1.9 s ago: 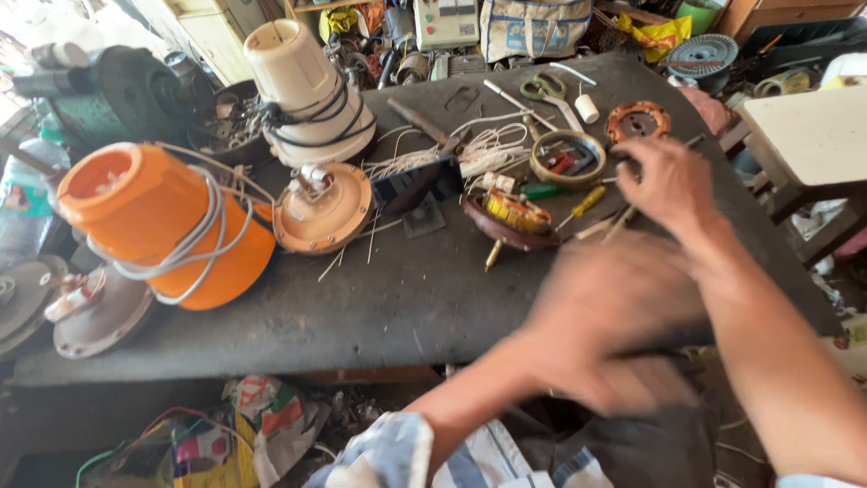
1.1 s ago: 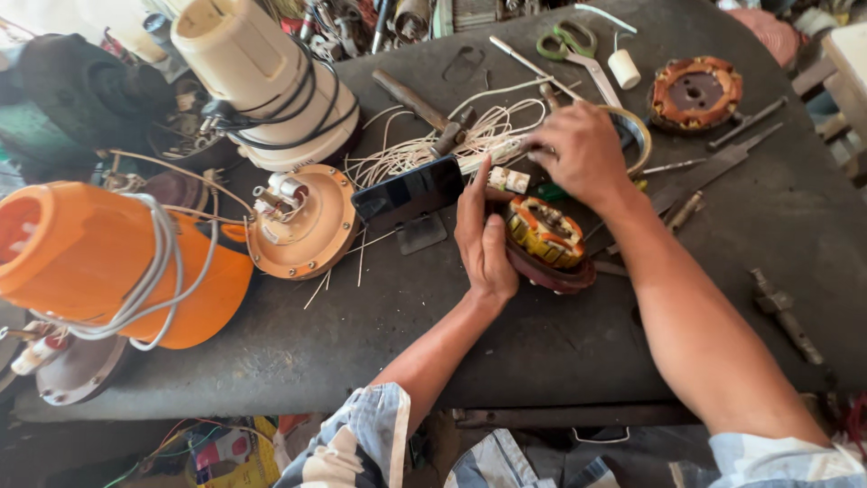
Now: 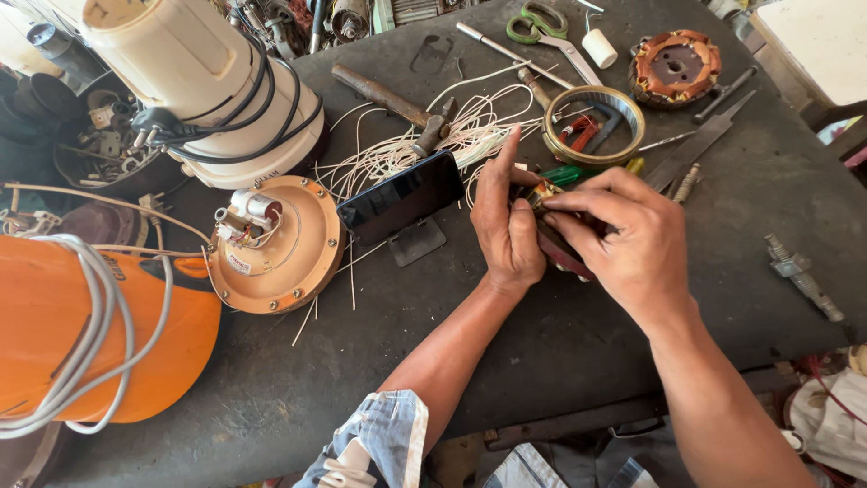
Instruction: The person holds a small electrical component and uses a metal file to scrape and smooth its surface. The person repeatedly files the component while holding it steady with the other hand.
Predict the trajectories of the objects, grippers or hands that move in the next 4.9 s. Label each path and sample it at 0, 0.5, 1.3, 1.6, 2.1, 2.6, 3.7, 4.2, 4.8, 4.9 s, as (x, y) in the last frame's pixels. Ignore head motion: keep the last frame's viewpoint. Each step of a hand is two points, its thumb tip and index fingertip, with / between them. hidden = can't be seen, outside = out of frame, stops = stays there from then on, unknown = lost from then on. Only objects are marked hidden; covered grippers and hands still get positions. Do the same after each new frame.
motor stator with maroon cover: (553, 230) (554, 229) (563, 228) (559, 223) (568, 231) (567, 230) (566, 230) (568, 231) (563, 213) (562, 213)
short flat metal file: (558, 207) (568, 211) (670, 224) (672, 193) stops
short flat metal file: (634, 253) (634, 253) (634, 253) (622, 249) (666, 245) (577, 233) (570, 240) (587, 240) (597, 264) (605, 267)
left hand: (523, 197)/(509, 128) (522, 199)/(508, 128) (516, 192)/(505, 123) (511, 190)/(501, 117) (527, 197)/(522, 124) (533, 206)/(535, 131) (514, 190)/(518, 131) (517, 190)/(524, 131) (517, 164)/(532, 107) (516, 156)/(533, 103)
right hand: (561, 221)/(562, 199) (562, 221)/(564, 203) (682, 210)/(698, 177) (642, 246)/(637, 227) (665, 247)/(678, 237) (590, 234)/(595, 214) (585, 234)/(600, 224) (596, 237)/(611, 225) (576, 202)/(588, 192) (575, 200)/(586, 189)

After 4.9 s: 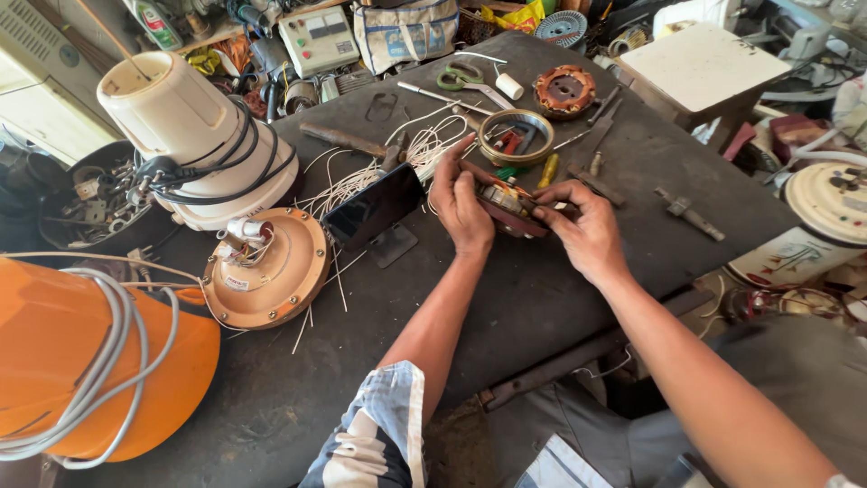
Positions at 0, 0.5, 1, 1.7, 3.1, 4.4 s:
motor stator with maroon cover: (509, 209) (494, 204) (535, 230) (540, 230) (547, 244) (582, 255)
short flat metal file: (539, 206) (544, 213) (586, 205) (566, 227) (587, 190) (620, 240)
left hand: (463, 169)/(468, 127) (446, 167)/(449, 127) (511, 204)/(509, 148) (519, 225)/(514, 156) (547, 268)/(552, 148) (578, 288)/(604, 189)
right hand: (516, 191)/(522, 181) (516, 199)/(522, 192) (570, 209)/(579, 198) (561, 238)/(564, 214) (589, 204)/(590, 194) (631, 242)/(615, 230)

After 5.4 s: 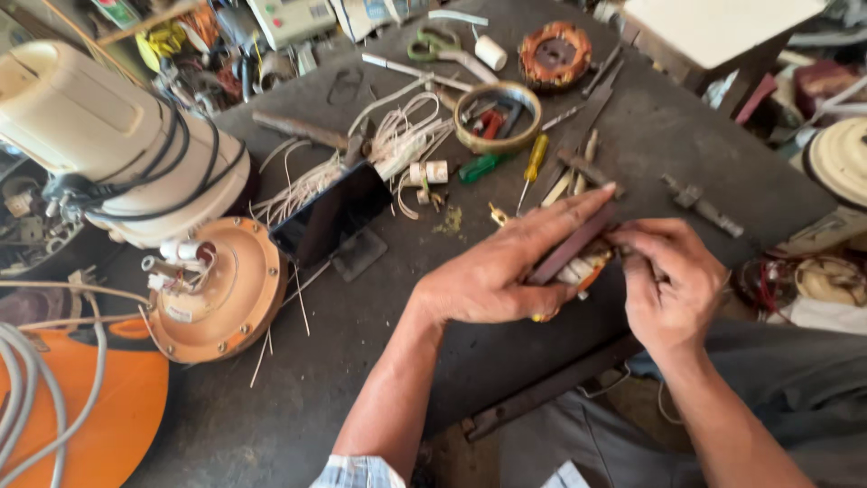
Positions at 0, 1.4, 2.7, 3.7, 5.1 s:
motor stator with maroon cover: (580, 258) (558, 259) (564, 256) (559, 254) (527, 246)
short flat metal file: (616, 244) (563, 269) (603, 238) (611, 240) (599, 232)
left hand: (566, 298)/(606, 189) (554, 298)/(589, 187) (565, 289)/(594, 181) (554, 287)/(587, 178) (511, 283)/(538, 170)
right hand: (625, 243)/(607, 237) (608, 259)/(590, 250) (620, 238)/(606, 225) (626, 242)/(628, 223) (609, 236)/(603, 230)

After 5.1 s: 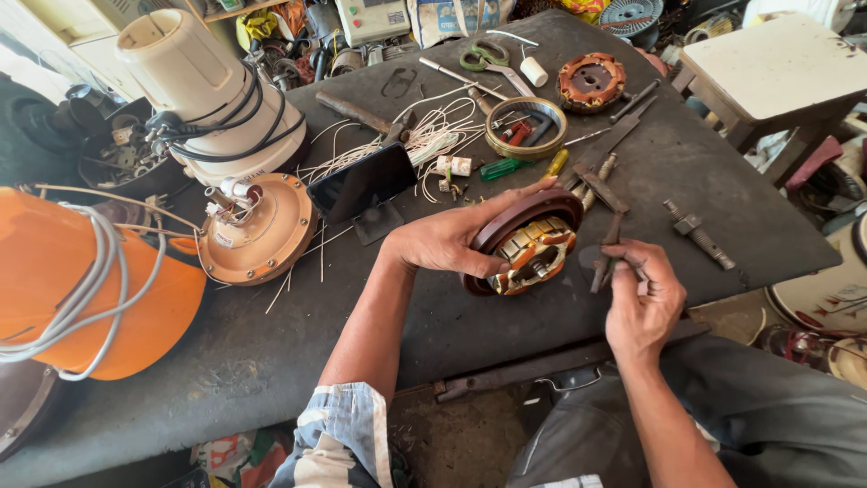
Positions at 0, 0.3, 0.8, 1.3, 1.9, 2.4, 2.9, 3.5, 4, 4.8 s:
motor stator with maroon cover: (528, 245) (528, 247) (539, 243) (550, 261) (545, 253) (548, 258) stops
short flat metal file: (607, 252) (606, 260) (661, 226) (636, 217) (565, 268) (571, 274) (595, 262) (594, 267) (569, 291) (576, 268)
left hand: (507, 276)/(552, 179) (502, 274)/(542, 170) (533, 263)/(550, 154) (533, 311)/(564, 183) (534, 307)/(563, 182) (535, 315)/(570, 186) (528, 325)/(569, 195) (531, 330)/(570, 197) (531, 327)/(571, 196) (530, 325)/(563, 197)
right hand: (616, 258)/(611, 251) (605, 256)/(622, 239) (645, 230)/(663, 224) (640, 240)/(649, 214) (585, 266)/(581, 259) (595, 272)/(588, 272) (612, 264)/(604, 263) (616, 275)/(602, 273) (602, 276)/(587, 276) (603, 268)/(591, 261)

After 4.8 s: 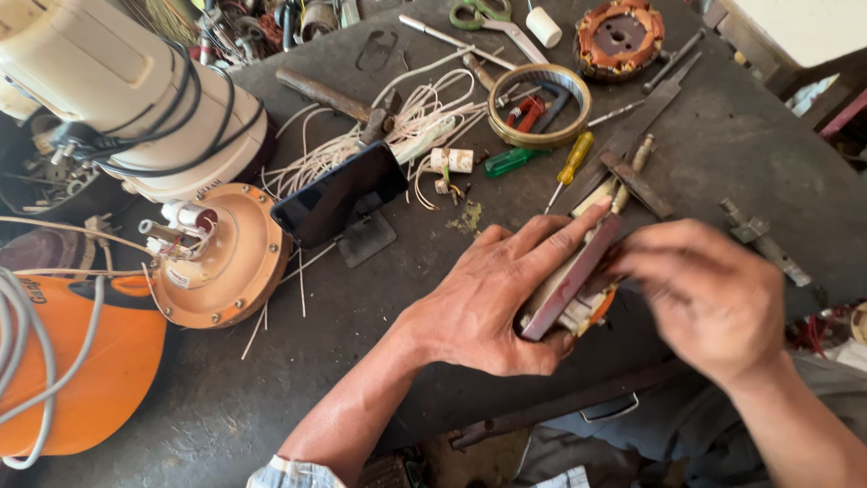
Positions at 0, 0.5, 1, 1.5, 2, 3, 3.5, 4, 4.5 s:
short flat metal file: (603, 274) (613, 279) (614, 280) (612, 276) (593, 292) (588, 295) (613, 264) (584, 299) (610, 254)
right hand: (634, 272)/(621, 268) (640, 270)/(627, 263) (646, 274)/(631, 274) (644, 269)/(628, 265) (632, 283)/(616, 283) (619, 279)/(612, 289) (648, 262)/(631, 260) (621, 274)/(608, 278) (640, 253)/(623, 256)

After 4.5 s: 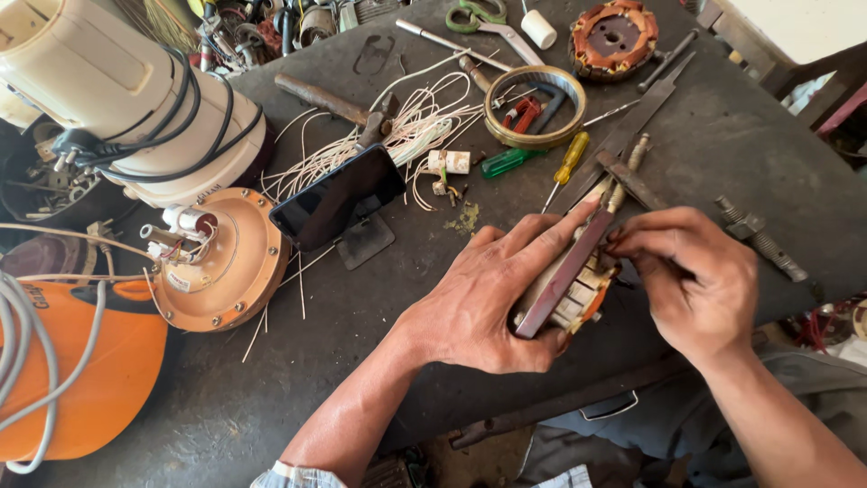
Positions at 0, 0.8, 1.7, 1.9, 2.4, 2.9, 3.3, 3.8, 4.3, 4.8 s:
short flat metal file: (608, 253) (601, 271) (588, 291) (597, 276) (601, 279) (617, 272) (599, 296) (616, 273) (616, 279) (614, 270)
left hand: (551, 351)/(585, 194) (554, 348)/(584, 192) (556, 343)/(593, 198) (559, 345)/(595, 197) (564, 346)/(597, 198) (565, 352)/(603, 200) (563, 350)/(596, 203) (565, 346)/(595, 201) (567, 355)/(600, 203) (565, 351)/(602, 198)
right hand: (638, 252)/(621, 255) (626, 261)/(617, 264) (606, 301)/(606, 290) (617, 276)/(612, 263) (618, 284)/(613, 273) (637, 267)/(623, 259) (633, 286)/(618, 286) (630, 278)/(623, 277) (631, 276)/(635, 269) (636, 274)/(627, 272)

